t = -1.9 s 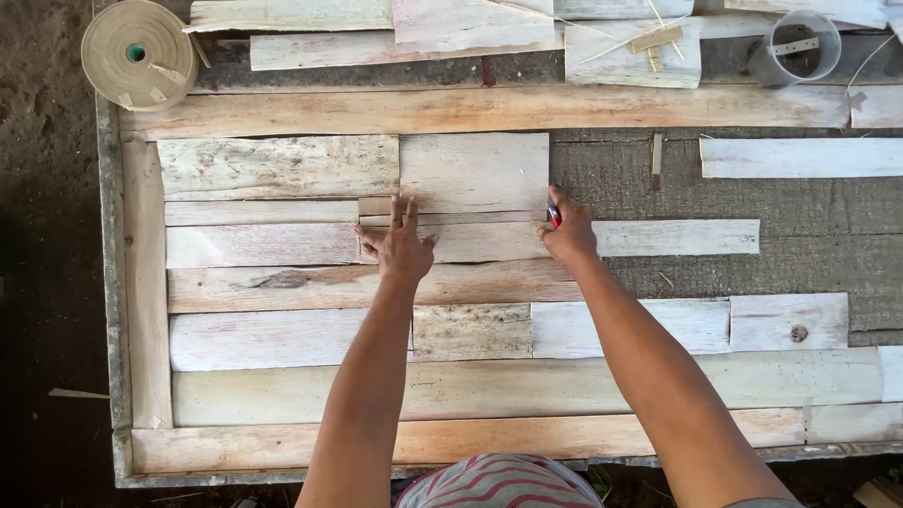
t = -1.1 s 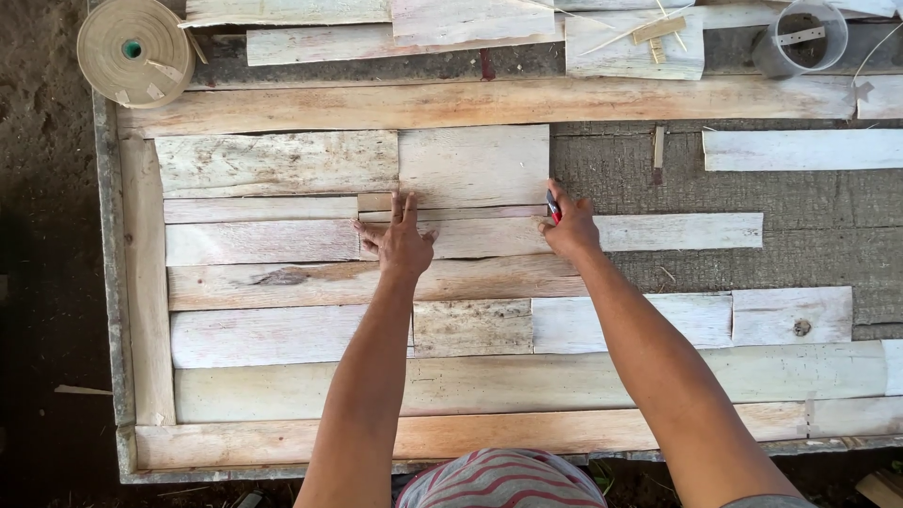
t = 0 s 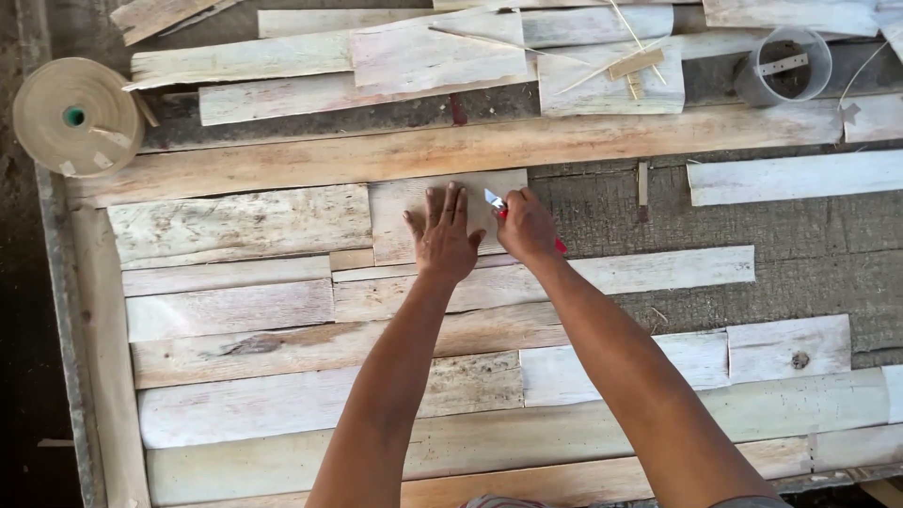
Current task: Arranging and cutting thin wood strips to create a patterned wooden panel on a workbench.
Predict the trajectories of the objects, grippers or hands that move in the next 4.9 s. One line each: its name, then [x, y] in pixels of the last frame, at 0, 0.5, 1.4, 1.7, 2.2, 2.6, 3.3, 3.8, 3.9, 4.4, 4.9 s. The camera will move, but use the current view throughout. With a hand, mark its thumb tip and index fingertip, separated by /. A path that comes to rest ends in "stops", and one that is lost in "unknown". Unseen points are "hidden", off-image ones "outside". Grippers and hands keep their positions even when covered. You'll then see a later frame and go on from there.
red utility knife: [508, 214] [581, 208] [560, 197] [554, 202] [529, 221] [530, 221] [561, 258] [565, 266] [572, 266] [563, 276] [561, 270]
left hand: [483, 232]/[464, 190] [494, 229]/[472, 184] [491, 208]/[470, 165] [493, 211]/[468, 165] [457, 229]/[421, 192] [456, 230]/[421, 194] [467, 240]/[431, 202] [492, 269]/[459, 220] stops
right hand: [498, 213]/[506, 208] [578, 206]/[585, 169] [559, 197]/[551, 155] [548, 202]/[546, 160] [507, 229]/[530, 186] [506, 229]/[530, 186] [536, 256]/[554, 218] [536, 276]/[558, 229] [542, 281]/[558, 232] [540, 281]/[539, 239] [544, 276]/[539, 237]

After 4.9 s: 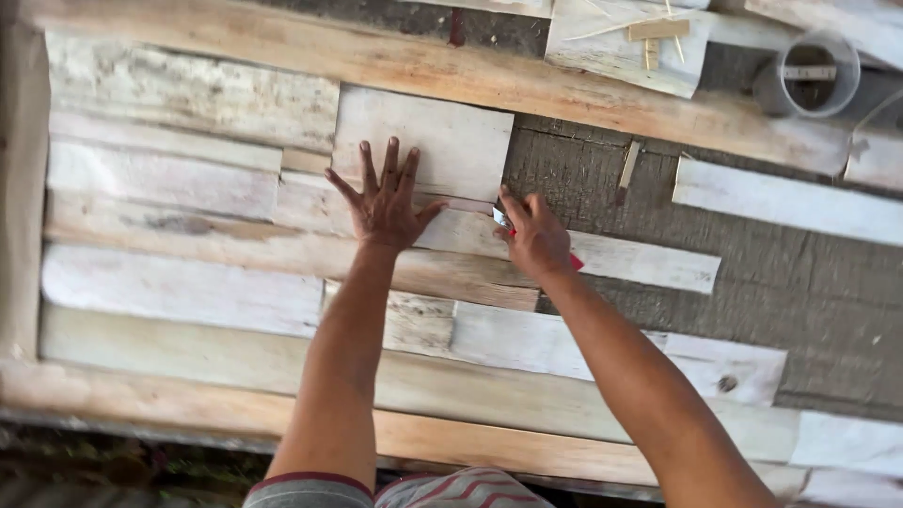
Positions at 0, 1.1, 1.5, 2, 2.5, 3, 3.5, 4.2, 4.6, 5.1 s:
red utility knife: [514, 230] [509, 201] [452, 197] [459, 196] [479, 198] [495, 200] [514, 204] [491, 197] [488, 200] [526, 207]
left hand: [443, 204]/[416, 148] [410, 191]/[381, 160] [411, 192]/[380, 161] [417, 187]/[383, 158] [433, 186]/[389, 155] [445, 188]/[389, 154] stops
right hand: [495, 231]/[501, 189] [484, 210]/[496, 195] [453, 202]/[457, 198] [462, 201]/[462, 198] [479, 202]/[484, 201] [498, 205]/[496, 201] [517, 206]/[519, 211] [496, 198]/[496, 198] [491, 206]/[489, 203] [535, 210]/[537, 212]

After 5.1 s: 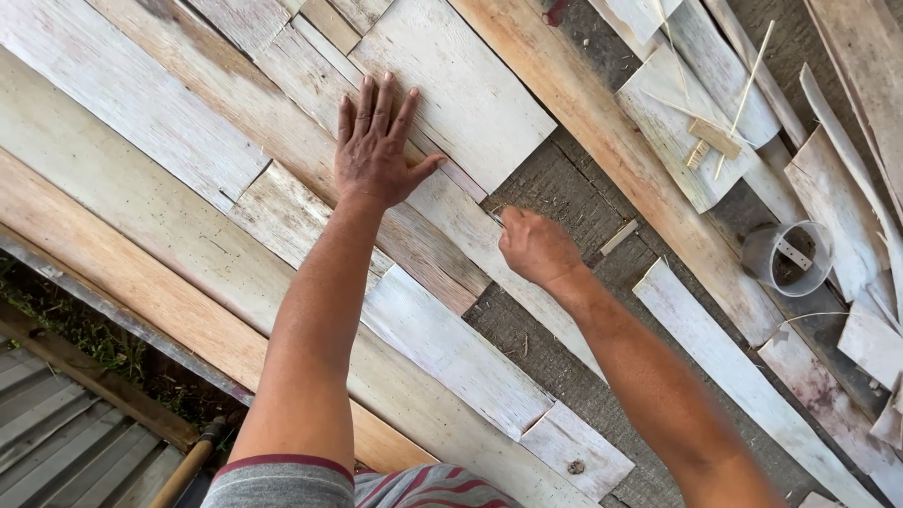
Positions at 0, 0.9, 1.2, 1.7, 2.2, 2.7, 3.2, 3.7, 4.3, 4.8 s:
red utility knife: [505, 224] [495, 197] [614, 262] [543, 274] [501, 207] [517, 208] [547, 295] [541, 480] outside [531, 381]
left hand: [446, 154]/[415, 86] [445, 158]/[416, 88] [445, 157]/[418, 88] [464, 194]/[469, 126] [487, 215]/[485, 156] [486, 212]/[485, 159] [480, 224]/[482, 171] [485, 462]/[510, 419] outside [463, 412]/[479, 361]
right hand: [512, 232]/[511, 235] [487, 201]/[495, 194] [597, 261]/[613, 249] [529, 273]/[543, 264] [497, 210]/[501, 206] [511, 212]/[520, 204] [536, 295]/[539, 285] [530, 470]/[531, 462] outside [517, 376]/[525, 377]

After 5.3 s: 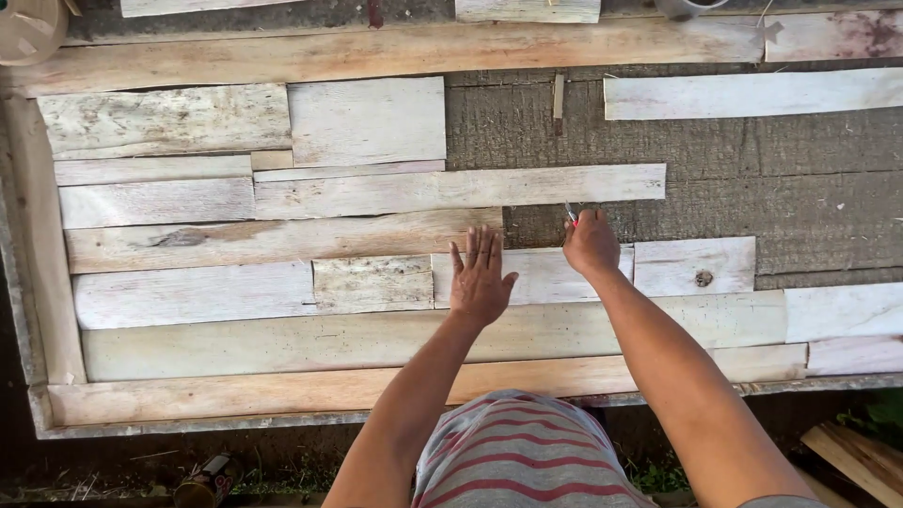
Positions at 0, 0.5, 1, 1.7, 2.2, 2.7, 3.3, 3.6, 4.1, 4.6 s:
red utility knife: [574, 223] [673, 341] [641, 306] [523, 228] [532, 199] [522, 205] [520, 204] [526, 202] [538, 199] [510, 198]
left hand: [518, 274]/[498, 233] [601, 333]/[599, 288] [547, 289]/[521, 249] [488, 221]/[434, 204] [493, 220]/[440, 199] [491, 218]/[464, 188] stops
right hand: [568, 223]/[580, 226] [664, 323]/[671, 329] [626, 295]/[638, 295] [509, 233]/[507, 203] [527, 210]/[533, 200] [524, 208]/[531, 207] [523, 205]/[531, 202] [528, 204]/[537, 200] [545, 205]/[553, 201] [514, 206]/[524, 199]

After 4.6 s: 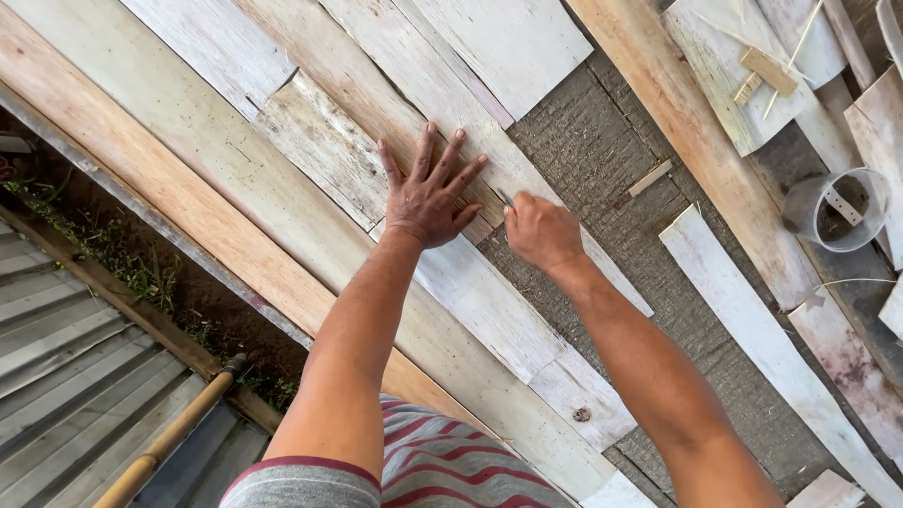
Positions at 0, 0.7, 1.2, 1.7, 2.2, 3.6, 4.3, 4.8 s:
red utility knife: [511, 207] [532, 216] [514, 331] [460, 443] [479, 404] [477, 222] [476, 215] [478, 210]
left hand: [481, 207]/[488, 156] [479, 205]/[486, 155] [472, 211]/[479, 160] [470, 208]/[474, 161] [446, 193]/[463, 148] [413, 165]/[440, 113] [403, 142]/[418, 95] [374, 196]/[400, 159]
right hand: [507, 217]/[519, 220] [518, 220]/[528, 220] [502, 322]/[506, 319] [457, 428]/[457, 427] [476, 381]/[500, 387] [460, 210]/[504, 185] [457, 206]/[503, 179] [458, 201]/[505, 174]

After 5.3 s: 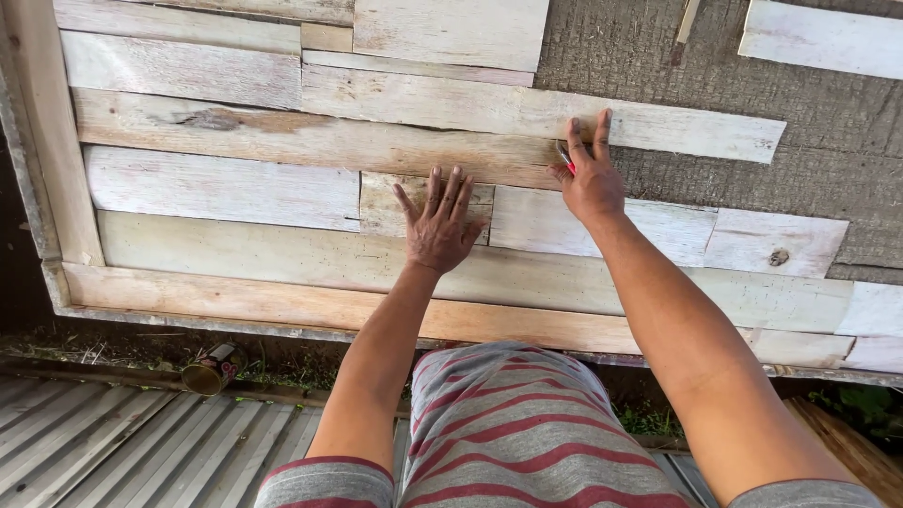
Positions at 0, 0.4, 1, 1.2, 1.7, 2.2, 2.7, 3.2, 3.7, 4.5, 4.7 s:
red utility knife: [569, 164] [569, 165] [569, 162] [569, 162] [569, 164] [569, 165] [581, 165] [513, 235] [480, 244] [475, 242] [469, 246]
left hand: [483, 220]/[474, 177] [483, 222]/[468, 176] [483, 224]/[469, 176] [484, 226]/[469, 178] [482, 228]/[471, 181] [481, 228]/[471, 180] [482, 228]/[473, 179] [440, 238]/[418, 191] [443, 240]/[430, 185] [440, 237]/[425, 187] [439, 234]/[425, 185]
right hand: [546, 170]/[570, 119] [548, 171]/[570, 119] [548, 167]/[571, 117] [547, 168]/[571, 118] [548, 169]/[571, 116] [549, 169]/[571, 116] [551, 168]/[572, 119] [488, 244]/[489, 197] [469, 261]/[466, 200] [471, 256]/[464, 201] [467, 258]/[460, 203]

